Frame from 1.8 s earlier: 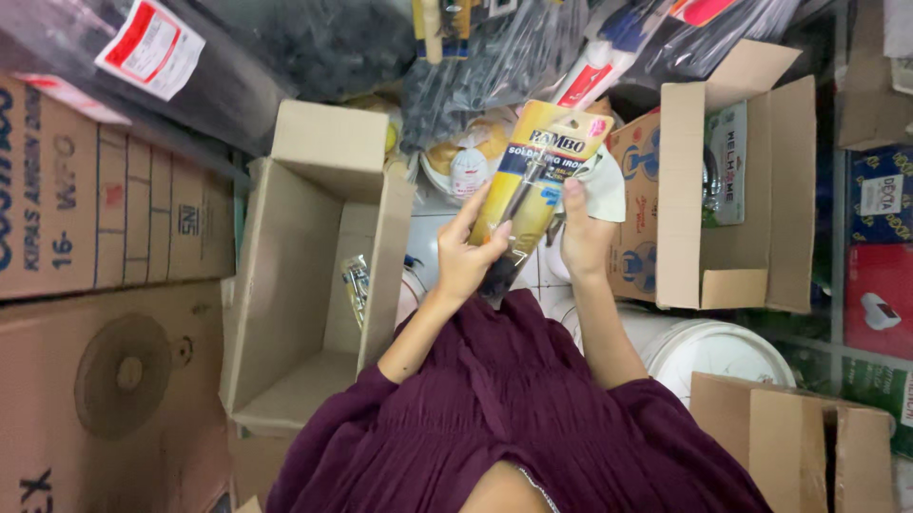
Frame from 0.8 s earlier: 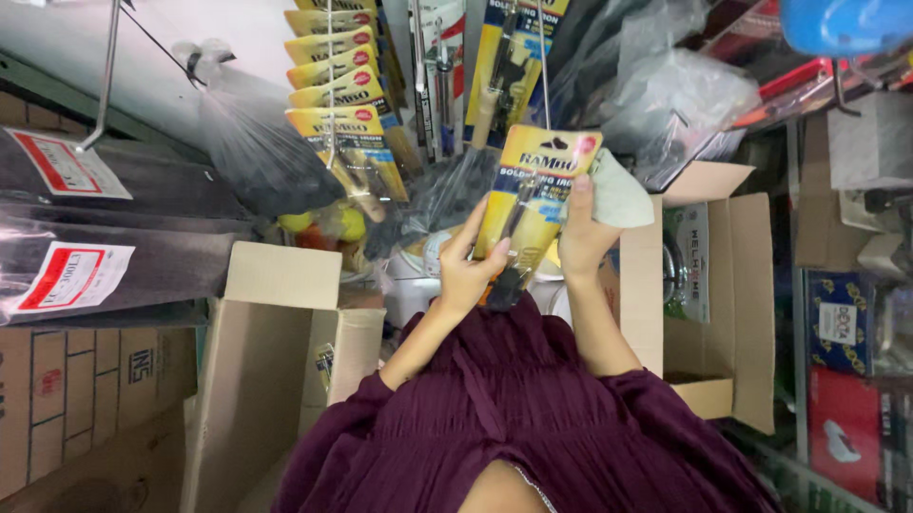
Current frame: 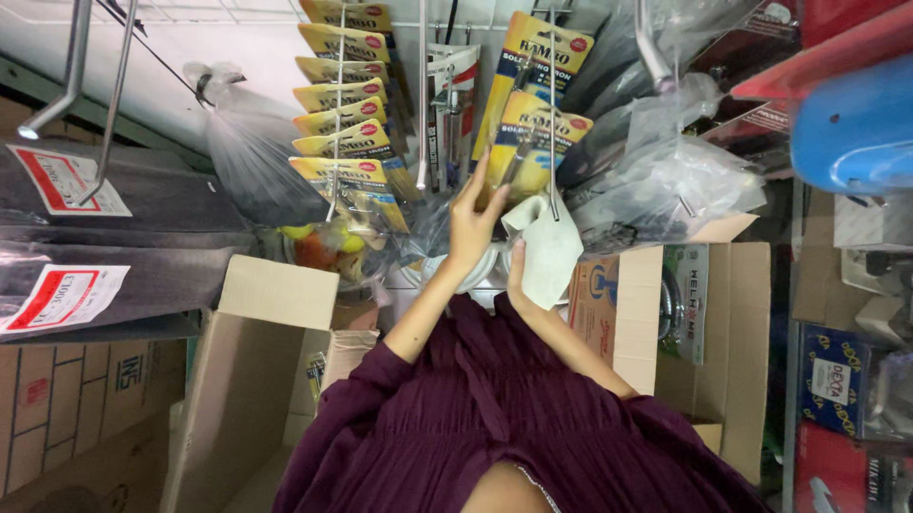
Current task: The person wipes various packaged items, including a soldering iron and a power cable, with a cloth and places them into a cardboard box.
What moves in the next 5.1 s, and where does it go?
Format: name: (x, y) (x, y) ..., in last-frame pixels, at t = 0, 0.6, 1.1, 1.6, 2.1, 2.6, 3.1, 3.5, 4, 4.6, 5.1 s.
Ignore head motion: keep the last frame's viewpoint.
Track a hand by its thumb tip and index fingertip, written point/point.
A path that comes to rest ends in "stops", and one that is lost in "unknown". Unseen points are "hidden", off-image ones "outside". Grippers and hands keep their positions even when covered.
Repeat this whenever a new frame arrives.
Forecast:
packaged soldering iron with orange handle: (531, 151) (531, 127) (523, 112) (450, 159) hidden hidden hidden hidden hidden hidden hidden
packaged soldering iron with wooden handle: (315, 373) (315, 373) (315, 373) (315, 373) (315, 373) (315, 373) (315, 373) (315, 373) (322, 433) (322, 419) (296, 370)
pale green cloth: (546, 245) (546, 251) (538, 283) (516, 364) (407, 468) outside outside outside outside outside outside
left hand: (504, 189)/(483, 149) (508, 158)/(487, 120) (495, 153)/(473, 113) (447, 365)/(462, 334) (365, 499)/(373, 446) (251, 510)/(301, 496) (224, 465)/(230, 457) (251, 482)/(246, 483) (288, 467)/(248, 470) (275, 451)/(274, 453) outside/(156, 498)
right hand: (519, 246)/(538, 222) (518, 256)/(536, 231) (534, 297)/(540, 264) (506, 363)/(502, 330) (409, 482)/(415, 449) outside outside outside outside outside outside

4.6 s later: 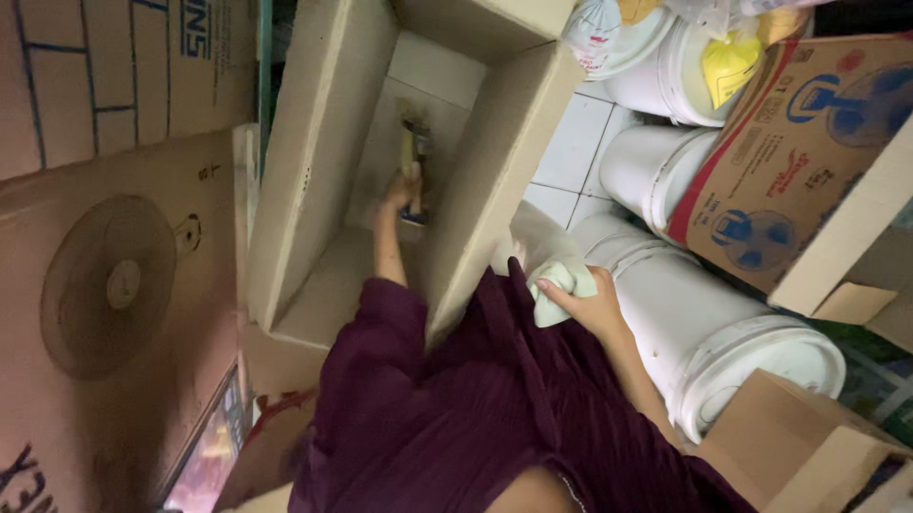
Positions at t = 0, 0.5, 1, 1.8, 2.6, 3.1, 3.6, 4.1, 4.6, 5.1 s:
packaged soldering iron with wooden handle: (414, 162) (460, 86) (719, 36) (659, 213) (659, 167) (654, 273) (643, 246) (643, 263) (637, 120) (682, 242)
pale green cloth: (561, 286) (630, 267) (743, 391) outside (787, 367) (886, 288) outside (890, 319) (808, 430) outside
left hand: (425, 173)/(418, 176) (466, 218)/(452, 160) (706, 280)/(694, 275) (682, 379)/(681, 368) (724, 364)/(760, 344) (733, 465)/(808, 417) (718, 444)/(757, 370) (736, 480)/(758, 422) (675, 306)/(710, 265) (727, 403)/(761, 349)
right hand: (543, 285)/(552, 282) (626, 306)/(640, 242) (690, 382)/(810, 361) outside (768, 384)/(814, 355) outside outside (888, 335)/(842, 299) (786, 451)/(860, 384) outside

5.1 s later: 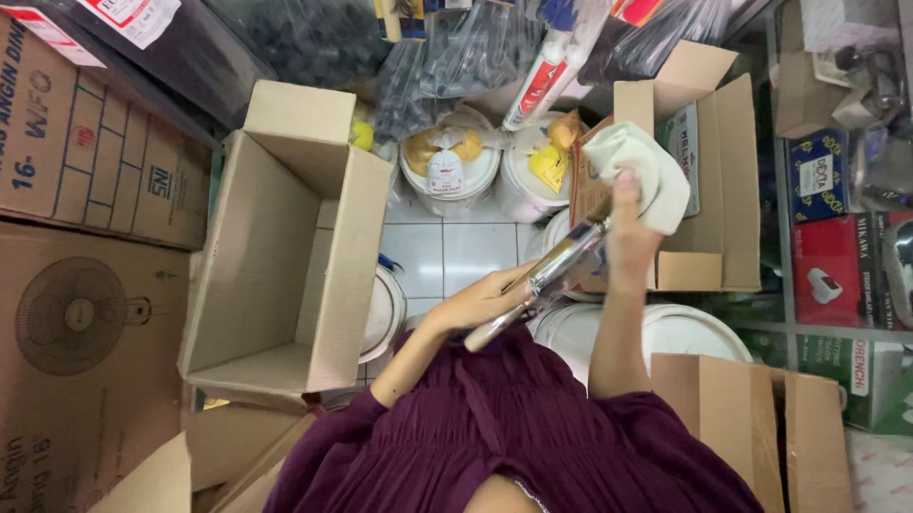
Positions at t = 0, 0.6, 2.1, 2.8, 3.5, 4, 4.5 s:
packaged soldering iron with wooden handle: (559, 262) (528, 223) (467, 210) (523, 106) (620, 5) outside outside
pale green cloth: (642, 171) (544, 255) (552, 254) (602, 163) outside outside outside
left hand: (533, 293)/(551, 258) (494, 269)/(496, 230) (448, 226)/(480, 213) (497, 116)/(509, 144) (584, 23)/(580, 36) (634, 6)/outside outside
right hand: (628, 180)/(641, 162) (516, 271)/(509, 251) (541, 267)/(545, 231) (601, 183)/(589, 168) outside outside outside

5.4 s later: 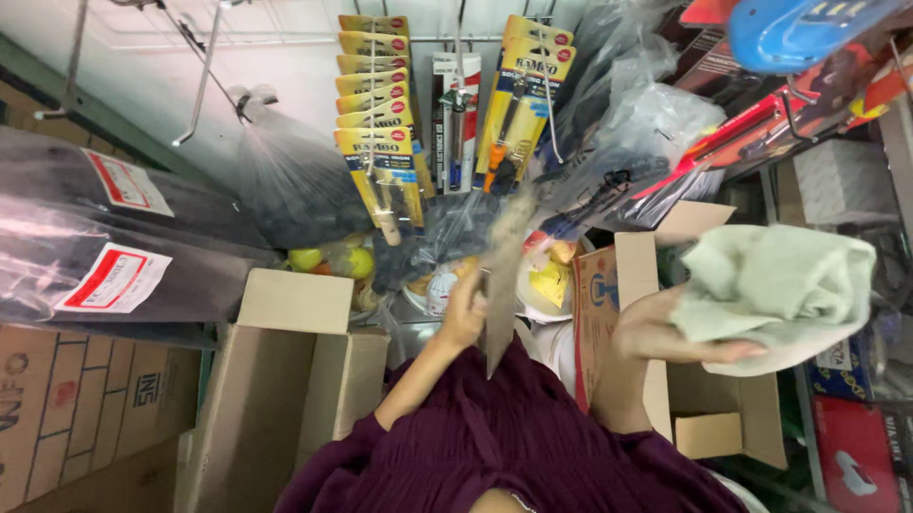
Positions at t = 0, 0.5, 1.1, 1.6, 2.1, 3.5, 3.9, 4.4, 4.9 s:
packaged soldering iron with wooden handle: (504, 278) (431, 237) (494, 235) (514, 209) (518, 193) (515, 117) (499, 160) (499, 160) hidden
pale green cloth: (773, 292) (499, 293) (516, 293) (535, 290) (534, 260) (500, 249) (495, 287) (501, 439) (494, 484)
left hand: (489, 303)/(497, 261) (422, 280)/(420, 234) (487, 284)/(482, 237) (517, 278)/(482, 226) (518, 254)/(487, 203) (503, 180)/(481, 143) (493, 243)/(491, 221) (518, 387)/(523, 368) (486, 474)/(486, 450)
right hand: (709, 318)/(729, 274) (504, 318)/(498, 294) (481, 325)/(508, 256) (523, 276)/(524, 250) (524, 246)/(520, 228) (514, 218)/(501, 212) (514, 269)/(496, 268) (519, 373)/(502, 361) (504, 422)/(484, 423)

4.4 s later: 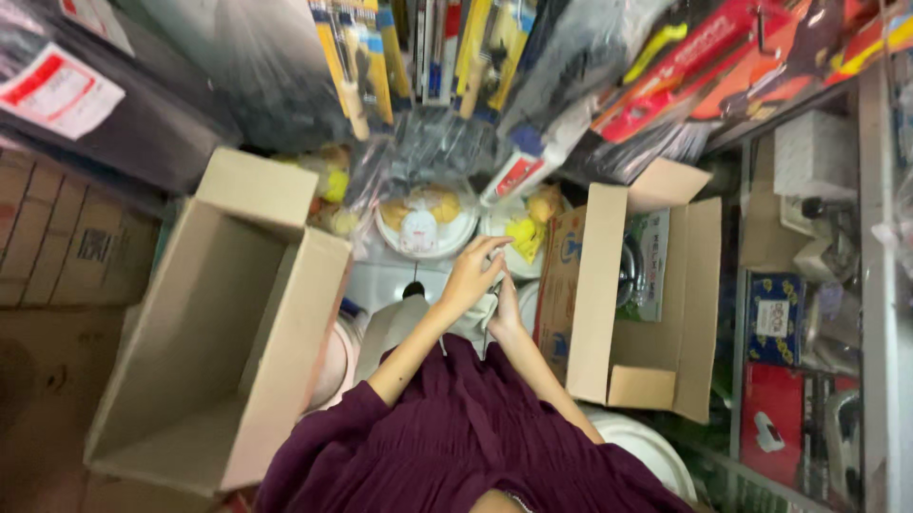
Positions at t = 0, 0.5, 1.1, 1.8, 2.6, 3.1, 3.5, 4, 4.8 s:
pale green cloth: (475, 313) (461, 355) (313, 357) (282, 375) (485, 314) (501, 356) (559, 427) outside outside
long open cardboard box: (221, 328) (221, 328) (210, 328) (223, 323) (284, 366) (316, 386) (409, 368) (473, 398) (620, 394)
left hand: (499, 254)/(507, 237) (456, 330)/(459, 309) (164, 349)/(114, 344) (163, 356)/(151, 351) (180, 373)/(182, 351) (255, 353)/(255, 333) (290, 360)/(288, 345) (230, 368)/(259, 290) (435, 162)/(497, 85)
right hand: (501, 264)/(486, 254) (480, 310)/(460, 310) (281, 341)/(300, 326) (249, 349)/(265, 345) (440, 334)/(481, 315) (475, 371)/(496, 376) (535, 428)/(555, 439) outside outside

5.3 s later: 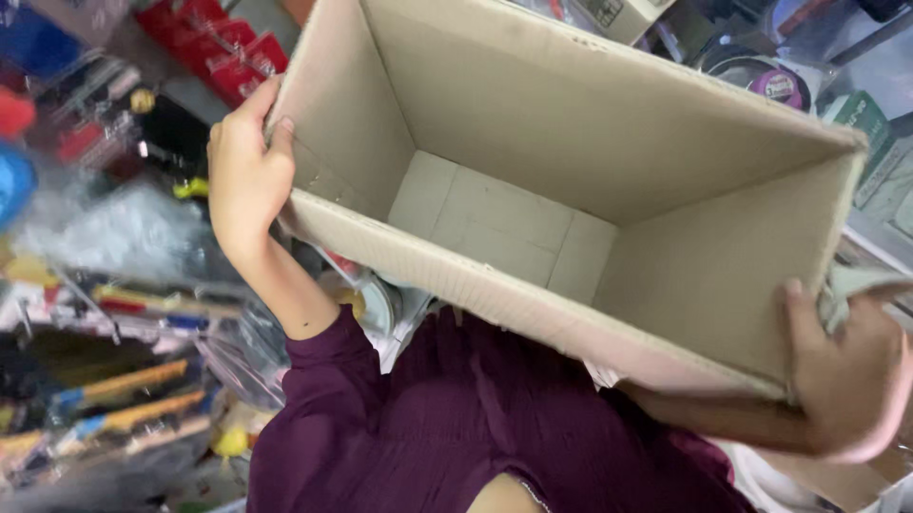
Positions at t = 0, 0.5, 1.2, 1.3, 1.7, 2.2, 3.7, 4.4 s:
pale green cloth: (860, 289) (761, 236) (723, 250) (706, 229) (769, 221) (837, 296) hidden outside
long open cardboard box: (549, 200) (497, 189) (555, 129) (557, 113) (602, 112) (649, 151) stops
left hand: (287, 123)/(284, 79) (234, 103)/(225, 95) (297, 30)/(316, 21) (348, 70)/(358, 74) (420, 63)/(413, 71) (583, 215)/(518, 158) (528, 482)/(521, 448) outside
right hand: (799, 282)/(829, 291) (696, 265)/(726, 251) (629, 289)/(690, 277) (609, 271)/(668, 258) (672, 260)/(752, 279) (779, 331)/(817, 288) unknown

